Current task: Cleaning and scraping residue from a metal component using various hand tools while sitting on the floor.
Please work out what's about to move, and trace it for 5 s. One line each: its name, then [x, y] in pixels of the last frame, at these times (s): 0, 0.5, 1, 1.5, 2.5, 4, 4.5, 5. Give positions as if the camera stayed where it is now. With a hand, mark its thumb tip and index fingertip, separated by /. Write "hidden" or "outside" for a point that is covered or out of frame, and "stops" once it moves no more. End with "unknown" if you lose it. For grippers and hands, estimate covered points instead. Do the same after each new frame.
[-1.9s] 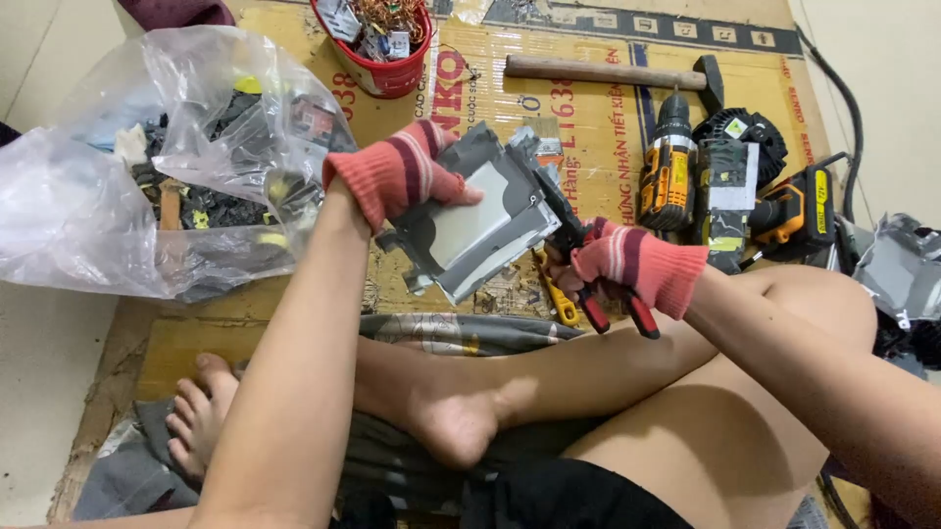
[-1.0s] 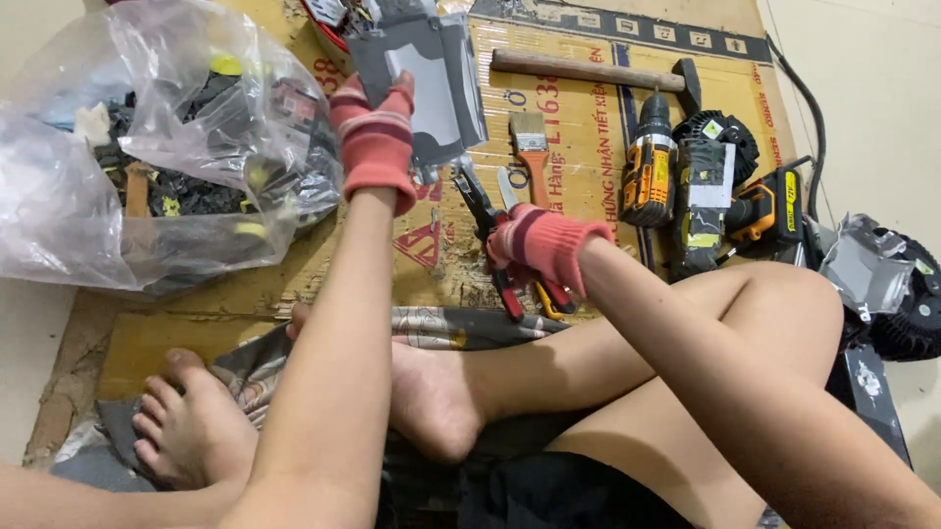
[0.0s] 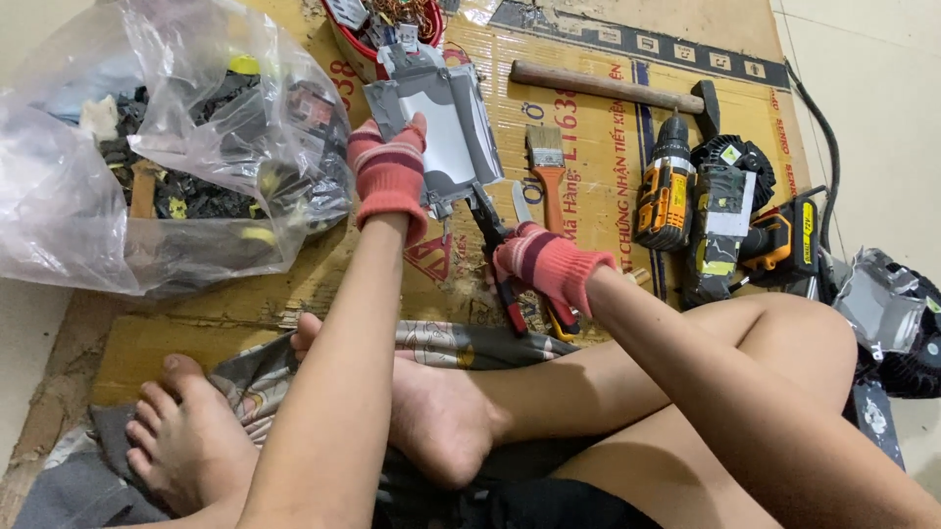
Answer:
grey metal plate: [435, 129] [448, 109] [433, 106] [437, 110] [420, 131] [449, 107] [424, 98] [427, 96]
left hand: [423, 94]/[372, 113] [437, 107]/[423, 96] [413, 80]/[386, 86] [422, 91]/[418, 101] [404, 106]/[368, 132] [419, 82]/[423, 99] [396, 88]/[398, 99] [391, 84]/[400, 110]
right hand: [488, 304]/[494, 275] [517, 263]/[503, 271] [504, 256]/[475, 251] [507, 263]/[492, 274] [489, 270]/[481, 229] [500, 267]/[473, 276] [500, 270]/[481, 278] [498, 258]/[484, 248]

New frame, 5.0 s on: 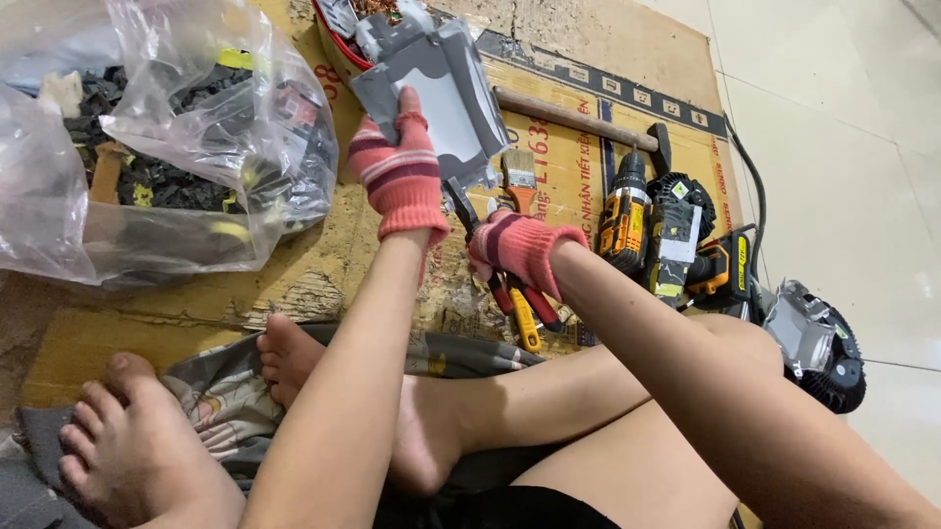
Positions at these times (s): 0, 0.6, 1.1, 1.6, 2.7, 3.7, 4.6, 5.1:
grey metal plate: [438, 103] [452, 124] [435, 115] [448, 144] [393, 75] [438, 103] [444, 113] [404, 96]
red and black pliers: [482, 242] [484, 250] [476, 274] [482, 250] [470, 271] [488, 229] [476, 218] [475, 230]
left hand: [407, 87]/[409, 113] [423, 99]/[424, 131] [419, 100]/[410, 115] [431, 114]/[393, 149] [353, 39]/[355, 57] [413, 75]/[412, 93] [404, 79]/[398, 115] [355, 66]/[353, 95]
right hand: [493, 262]/[476, 253] [484, 272]/[474, 254] [449, 266]/[464, 263] [480, 266]/[476, 239] [468, 281]/[450, 278] [498, 245]/[477, 241] [478, 243]/[480, 203] [455, 250]/[473, 241]

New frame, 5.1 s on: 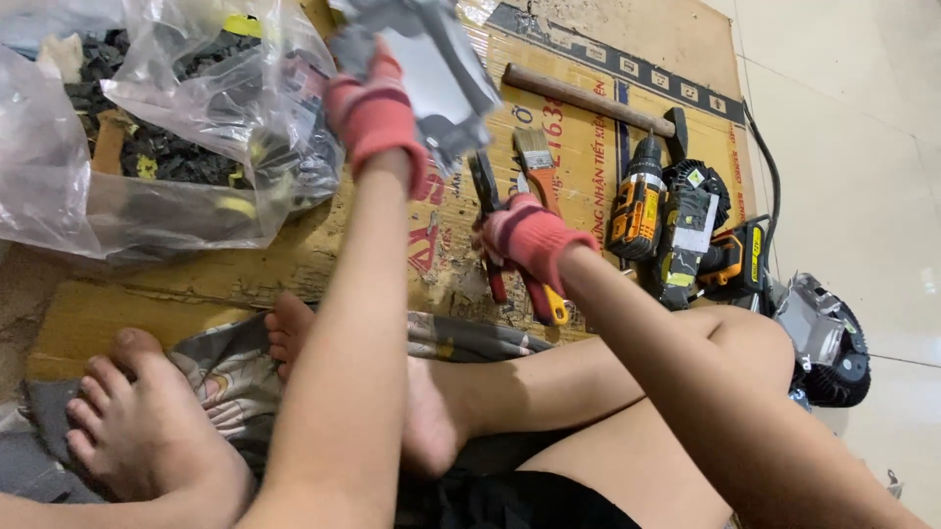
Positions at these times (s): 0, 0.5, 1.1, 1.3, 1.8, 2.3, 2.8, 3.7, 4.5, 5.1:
grey metal plate: [423, 73] [450, 115] [478, 163] [477, 170] [465, 181] [443, 176] [433, 194] [436, 186] [438, 197] [457, 202]
red and black pliers: [494, 217] [633, 222] [604, 210] [604, 210] [604, 210] [604, 210] [604, 210] [604, 210] [604, 210] [615, 244]
wooden-handled screwdriver wrapped with cloth: [612, 285] [612, 285] [612, 285] [612, 285] [612, 285] [612, 285] [593, 305] [559, 246] [631, 271] [639, 276]
left hand: [373, 40]/[369, 72] [420, 75]/[384, 99] [460, 127]/[414, 141] [459, 139]/[428, 158] [441, 148]/[409, 168] [429, 141]/[388, 165] [437, 210]/[411, 232] [487, 174]/[487, 134] [479, 167]/[472, 121] [468, 194]/[477, 151]
right hand: [472, 237]/[490, 228] [625, 214]/[613, 216] [489, 250]/[494, 219] [481, 248]/[487, 229] [472, 251]/[478, 221] [560, 213]/[558, 199] [620, 287]/[604, 265] [572, 250]/[562, 243] [645, 265]/[659, 257] [582, 261]/[608, 254]

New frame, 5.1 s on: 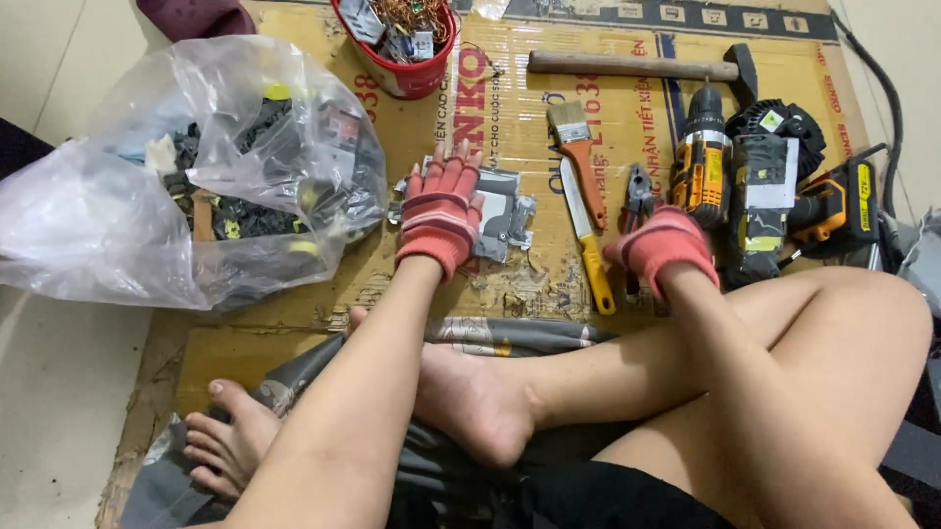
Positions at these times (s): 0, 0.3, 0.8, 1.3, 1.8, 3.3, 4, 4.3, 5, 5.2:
grey metal plate: [470, 209] [466, 209] [476, 180] [473, 178] [464, 181] [469, 181] [467, 171] [471, 162] [469, 172] [470, 177]
red and black pliers: [637, 220] [614, 210] [559, 209] [531, 63] [489, 177] [534, 227] [516, 208] [519, 69] [497, 62] [489, 161]
left hand: [479, 198]/[479, 155] [477, 191]/[474, 158] [474, 172]/[456, 132] [479, 180]/[455, 137] [479, 179]/[453, 137] [465, 150]/[457, 126] [445, 154]/[448, 122] [432, 147]/[434, 122] [445, 148]/[453, 127] [446, 161]/[458, 137]
right hand: [604, 245]/[640, 229] [613, 247]/[638, 234] [545, 260]/[577, 232] [536, 187]/[577, 148] [531, 244]/[543, 215] [546, 274]/[543, 275] [518, 259]/[522, 249] [566, 180]/[593, 66] [536, 159]/[571, 118] [512, 214]/[524, 181]

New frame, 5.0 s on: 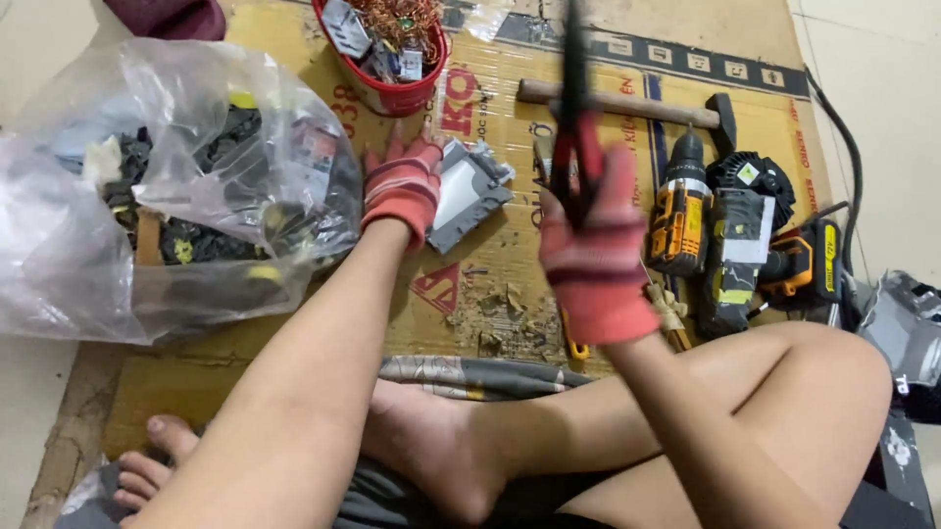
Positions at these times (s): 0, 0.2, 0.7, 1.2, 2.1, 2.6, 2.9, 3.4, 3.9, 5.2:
grey metal plate: [459, 194] [458, 199] [453, 202] [452, 196] [462, 201] [456, 201] [462, 201] [461, 205] [459, 197] [449, 178]
red and black pliers: [575, 125] [514, 206] [499, 183] [487, 259] [505, 222] [546, 149] [567, 124] [524, 227] [630, 277] [542, 209]
left hand: [436, 167]/[444, 146] [435, 180]/[448, 156] [431, 176]/[448, 146] [432, 173]/[443, 142] [438, 185]/[456, 159] [433, 186]/[453, 160] [430, 184]/[449, 161] [432, 183]/[453, 160] [431, 129]/[430, 110] [427, 158]/[402, 130]
right hand: [542, 195]/[585, 159] [505, 245]/[518, 211] [557, 221]/[564, 219] [481, 240]/[486, 279] [504, 258]/[508, 261] [491, 230]/[488, 223] [519, 209]/[523, 201] [517, 246]/[507, 258] [616, 312]/[589, 300] [532, 268]/[542, 240]

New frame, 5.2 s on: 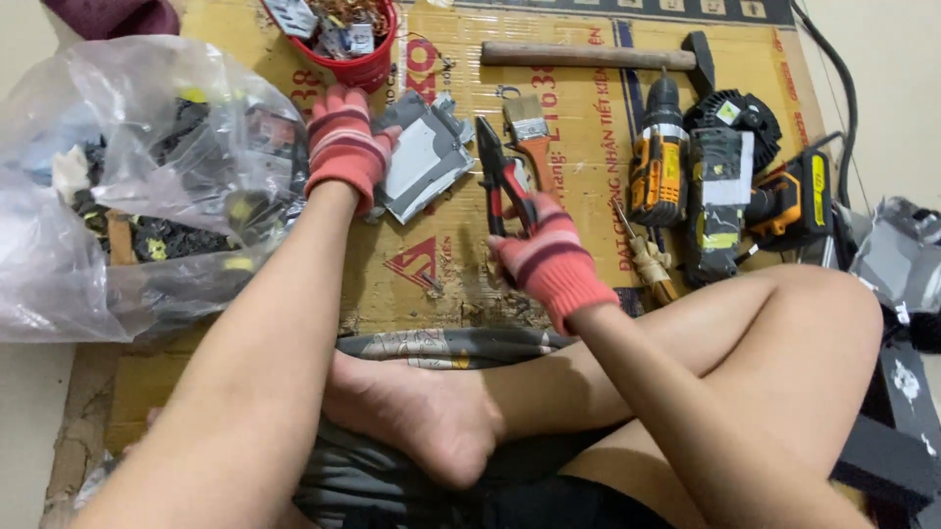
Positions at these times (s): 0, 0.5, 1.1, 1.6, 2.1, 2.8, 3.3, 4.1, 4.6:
grey metal plate: [418, 156] [413, 164] [415, 170] [417, 174] [416, 178] [400, 178] [409, 177] stops
red and black pliers: [501, 176] [454, 140] [449, 167] [437, 128] [449, 153] [437, 168] [482, 40] [486, 41] [498, 25]
left hand: [391, 137]/[363, 112] [392, 145]/[387, 126] [386, 144]/[389, 122] [369, 150]/[360, 109] [371, 156]/[361, 116] [364, 157]/[372, 130] [369, 156]/[375, 134] [370, 157]/[374, 134] [372, 163]/[381, 139]
right hand: [496, 238]/[506, 209] [475, 189]/[466, 142] [452, 231]/[475, 224] [441, 210]/[457, 225] [500, 177]/[494, 184] [474, 228]/[466, 198] [457, 112]/[488, 70] [459, 3]/[478, 22] [454, 13]/[472, 25]

